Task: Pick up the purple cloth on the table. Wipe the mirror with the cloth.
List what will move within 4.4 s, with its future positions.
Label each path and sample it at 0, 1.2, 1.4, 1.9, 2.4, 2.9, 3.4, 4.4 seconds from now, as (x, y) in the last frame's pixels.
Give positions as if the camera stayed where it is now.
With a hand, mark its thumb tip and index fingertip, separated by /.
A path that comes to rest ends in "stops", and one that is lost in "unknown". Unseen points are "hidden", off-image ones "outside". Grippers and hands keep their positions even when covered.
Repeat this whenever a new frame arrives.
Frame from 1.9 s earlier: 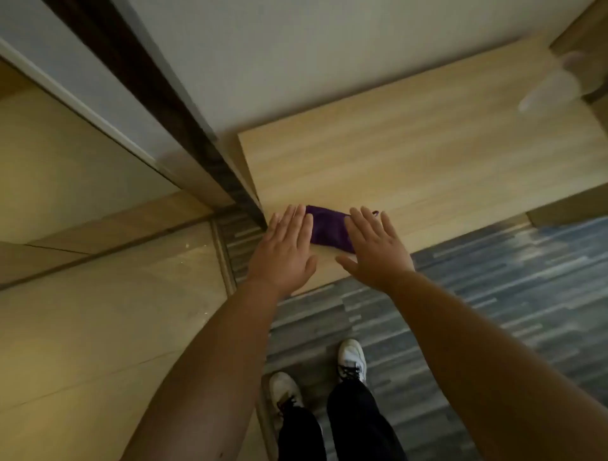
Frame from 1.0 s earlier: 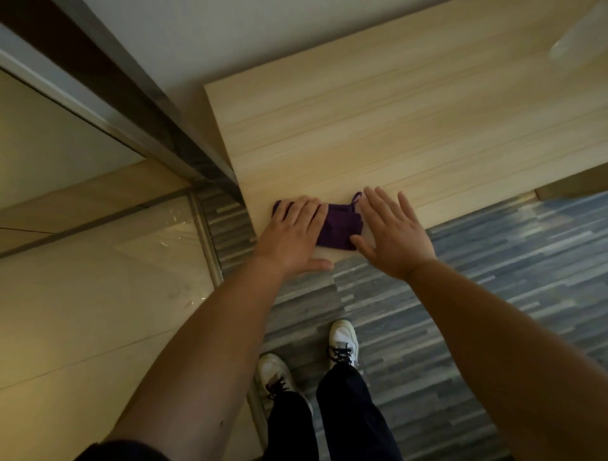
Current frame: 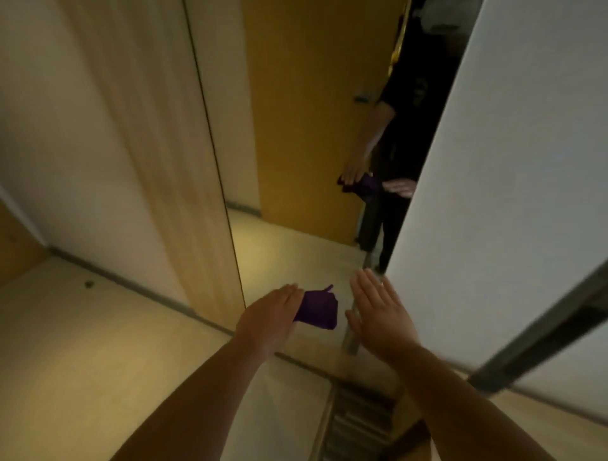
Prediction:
purple cloth: (312, 308) outside outside outside outside outside outside outside
left hand: (298, 312)/(303, 279) outside outside outside outside outside outside outside
right hand: (346, 304)/(355, 275) outside outside outside outside outside outside outside

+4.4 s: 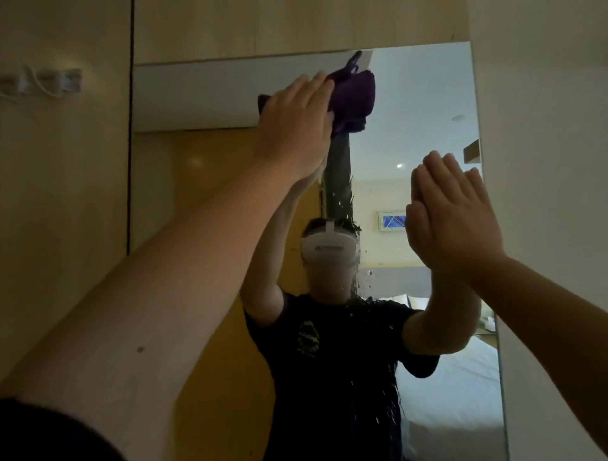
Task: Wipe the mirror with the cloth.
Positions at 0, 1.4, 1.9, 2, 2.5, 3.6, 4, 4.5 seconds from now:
purple cloth: (338, 101) (408, 233) (423, 283) (431, 189) (472, 250) (196, 435) (180, 391) outside
left hand: (328, 109)/(325, 80) (389, 246)/(396, 214) (397, 288)/(408, 263) (408, 199)/(412, 166) (454, 259)/(457, 227) (178, 431)/(183, 409) (166, 397)/(166, 375) outside
right hand: (417, 200)/(422, 170) (456, 209)/(449, 181) (513, 223)/(515, 196) (506, 231)/(518, 199) (500, 233)/(515, 200) (269, 445)/(277, 388) outside/(268, 435) outside/(281, 418)

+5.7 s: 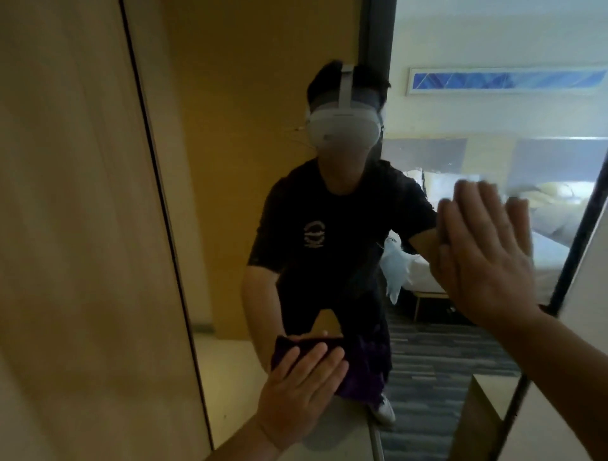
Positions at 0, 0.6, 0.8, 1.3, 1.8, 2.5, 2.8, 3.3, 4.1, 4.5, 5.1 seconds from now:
purple cloth: (350, 373) (461, 81) (439, 269) (422, 339) (586, 102) (578, 199) outside (529, 390) (424, 343) (293, 342) (266, 392)
left hand: (330, 376)/(345, 357) (434, 97)/(443, 53) (411, 269)/(429, 247) (391, 332)/(418, 315) (543, 112)/(569, 70) (539, 205)/(564, 176) outside (503, 395)/(527, 372) (394, 330)/(407, 310) (269, 332)/(283, 312) (252, 392)/(253, 376)
right hand: (435, 242)/(453, 195) (510, 160)/(534, 110) (509, 191)/(527, 146) (531, 224)/(539, 185) outside outside outside outside (507, 287)/(520, 242) (372, 355)/(381, 309) (331, 402)/(339, 367)

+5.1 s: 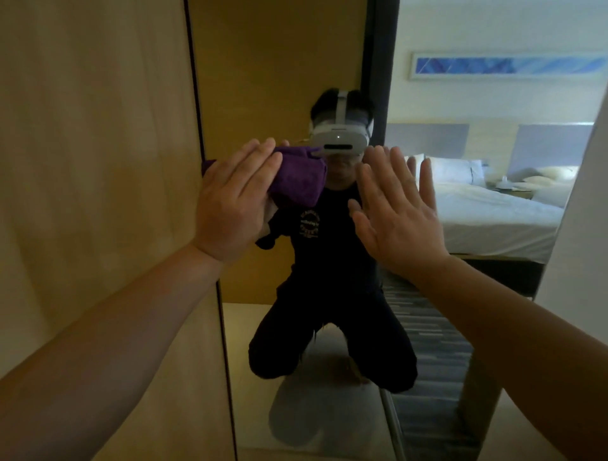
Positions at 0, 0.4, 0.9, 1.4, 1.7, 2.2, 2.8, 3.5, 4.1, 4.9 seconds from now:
purple cloth: (286, 178) (290, 123) (272, 261) (270, 401) (283, 301) (346, 233) (335, 288) (388, 344) (422, 252) (421, 362)
left hand: (269, 178)/(272, 151) (285, 126)/(276, 95) (256, 269)/(263, 248) (252, 403)/(267, 388) (266, 301)/(275, 282) (323, 236)/(337, 217) (315, 287)/(330, 269) (369, 349)/(385, 332) (397, 254)/(411, 234) (404, 364)/(415, 348)
right hand: (357, 205)/(367, 160) (356, 208)/(370, 164) (357, 211)/(374, 166) (357, 211)/(373, 164) (359, 208)/(372, 163) (417, 221)/(429, 181) (422, 251)/(429, 215) (463, 232)/(478, 195) (502, 238)/(509, 205) (527, 228)/(549, 189)

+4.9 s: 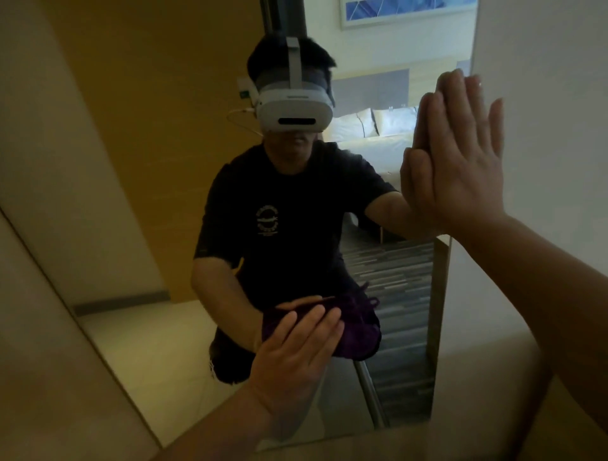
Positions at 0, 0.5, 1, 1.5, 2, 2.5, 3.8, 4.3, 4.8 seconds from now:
purple cloth: (344, 330) (373, 163) (421, 149) (407, 339) (467, 72) (425, 364) (198, 362) (228, 453) (215, 367)
left hand: (324, 337)/(337, 315) (335, 159)/(352, 130) (396, 160)/(407, 125) (387, 345)/(401, 319) (441, 92)/(450, 50) (411, 377)/(426, 353) (172, 363)/(186, 344) (215, 460)/(230, 440) (194, 364)/(199, 348)
right hand: (422, 142)/(442, 87) (499, 119)/(525, 72) (490, 129)/(528, 87) (490, 137)/(525, 91) (489, 141)/(524, 93) (492, 142)/(526, 95) (286, 355)/(279, 319) (287, 347)/(275, 324) (291, 352)/(281, 320)

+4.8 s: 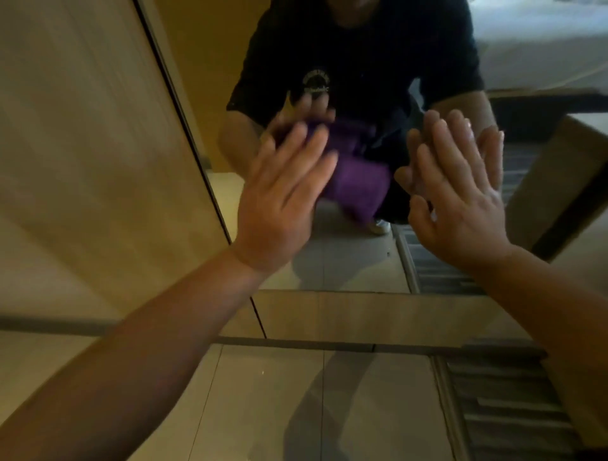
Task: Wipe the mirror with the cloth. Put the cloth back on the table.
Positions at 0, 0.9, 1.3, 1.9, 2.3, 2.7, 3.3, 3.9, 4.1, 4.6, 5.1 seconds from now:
purple cloth: (337, 178) (365, 302) (519, 122) (415, 307) (598, 162) (592, 203) (462, 316) (520, 328) outside hidden hidden
left hand: (310, 172)/(324, 148) (351, 300)/(370, 288) (481, 115)/(509, 91) (407, 314)/(420, 303) (554, 156)/(592, 126) (560, 200)/(587, 182) (454, 326)/(466, 320) (503, 304)/(522, 291) outside unknown
right hand: (419, 186)/(423, 139) (451, 173)/(456, 128) (570, 139)/outside (577, 135)/outside outside outside (604, 183)/outside outside outside unknown

